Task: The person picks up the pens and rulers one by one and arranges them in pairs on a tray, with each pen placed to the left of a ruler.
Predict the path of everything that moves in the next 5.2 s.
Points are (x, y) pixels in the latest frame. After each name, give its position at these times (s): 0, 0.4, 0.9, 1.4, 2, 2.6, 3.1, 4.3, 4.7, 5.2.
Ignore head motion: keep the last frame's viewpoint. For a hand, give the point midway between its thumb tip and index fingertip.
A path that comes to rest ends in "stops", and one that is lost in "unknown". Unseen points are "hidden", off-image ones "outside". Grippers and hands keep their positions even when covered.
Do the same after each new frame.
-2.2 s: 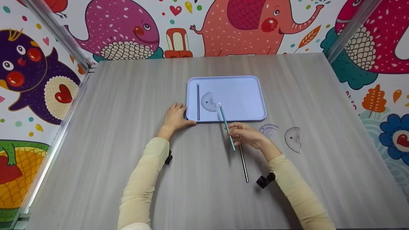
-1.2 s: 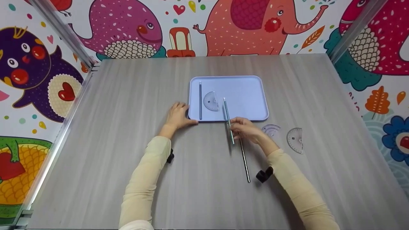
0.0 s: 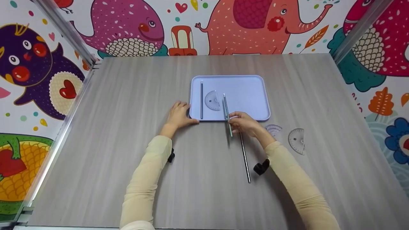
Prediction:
green pencil: (228, 115) (227, 110) (227, 107) (229, 104) (226, 101) stops
right hand: (228, 123) (227, 118) (228, 116) (229, 113) (227, 110) (225, 108) (225, 107) (224, 105) (227, 103) (231, 104)

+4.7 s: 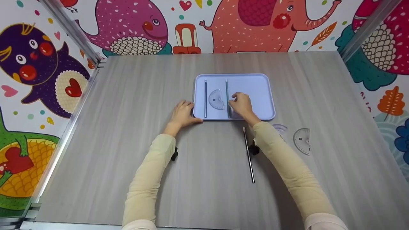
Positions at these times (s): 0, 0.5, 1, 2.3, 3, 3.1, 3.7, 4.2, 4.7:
purple protractor: (280, 130) (280, 130) (280, 130) (280, 130) (280, 130) (280, 130) (274, 134) stops
right hand: (231, 102) (235, 103) (238, 109) (255, 126) (273, 129) (276, 129) (278, 134) (277, 135) (276, 131)

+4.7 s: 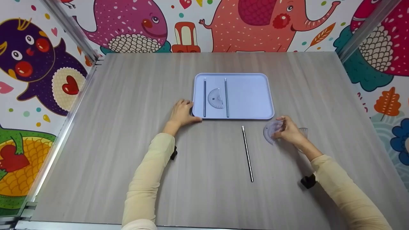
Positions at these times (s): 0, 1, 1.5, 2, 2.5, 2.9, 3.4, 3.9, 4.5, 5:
purple protractor: (272, 132) (263, 121) (257, 116) (251, 110) (248, 107) (245, 104) (243, 100) (240, 99) stops
right hand: (275, 131) (265, 120) (258, 115) (253, 110) (249, 106) (246, 103) (246, 100) (241, 98) stops

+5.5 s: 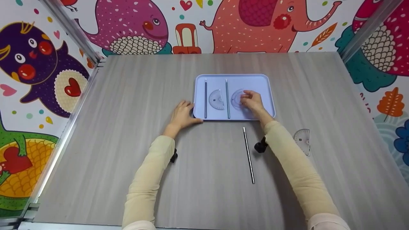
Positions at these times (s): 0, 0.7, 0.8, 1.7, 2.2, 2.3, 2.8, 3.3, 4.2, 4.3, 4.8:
black pencil: (249, 155) (249, 155) (249, 155) (249, 155) (249, 155) (249, 155) (249, 155) (249, 156) (247, 163) (247, 162) (251, 146)
right hand: (241, 99) (243, 97) (243, 98) (243, 124) (247, 142) (248, 146) (248, 160) (249, 163) (252, 172) (252, 173) (255, 159)

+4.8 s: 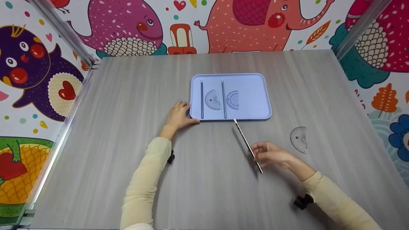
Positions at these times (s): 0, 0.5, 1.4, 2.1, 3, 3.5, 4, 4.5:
black pencil: (248, 146) (252, 132) (252, 113) (250, 102) (246, 99) stops
right hand: (252, 158) (254, 145) (255, 124) (250, 113) (247, 107) stops

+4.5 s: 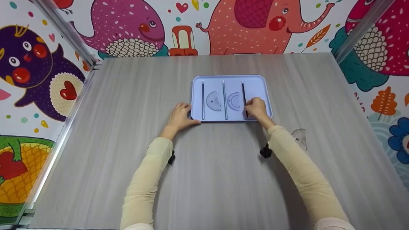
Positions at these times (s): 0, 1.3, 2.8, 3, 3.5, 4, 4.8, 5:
clear gray protractor: (300, 137) (300, 137) (300, 137) (300, 141) (300, 142) (297, 143) (280, 134) (278, 131)
right hand: (246, 109) (258, 112) (299, 132) (298, 135) (298, 138) (296, 139) (282, 129) (282, 125)

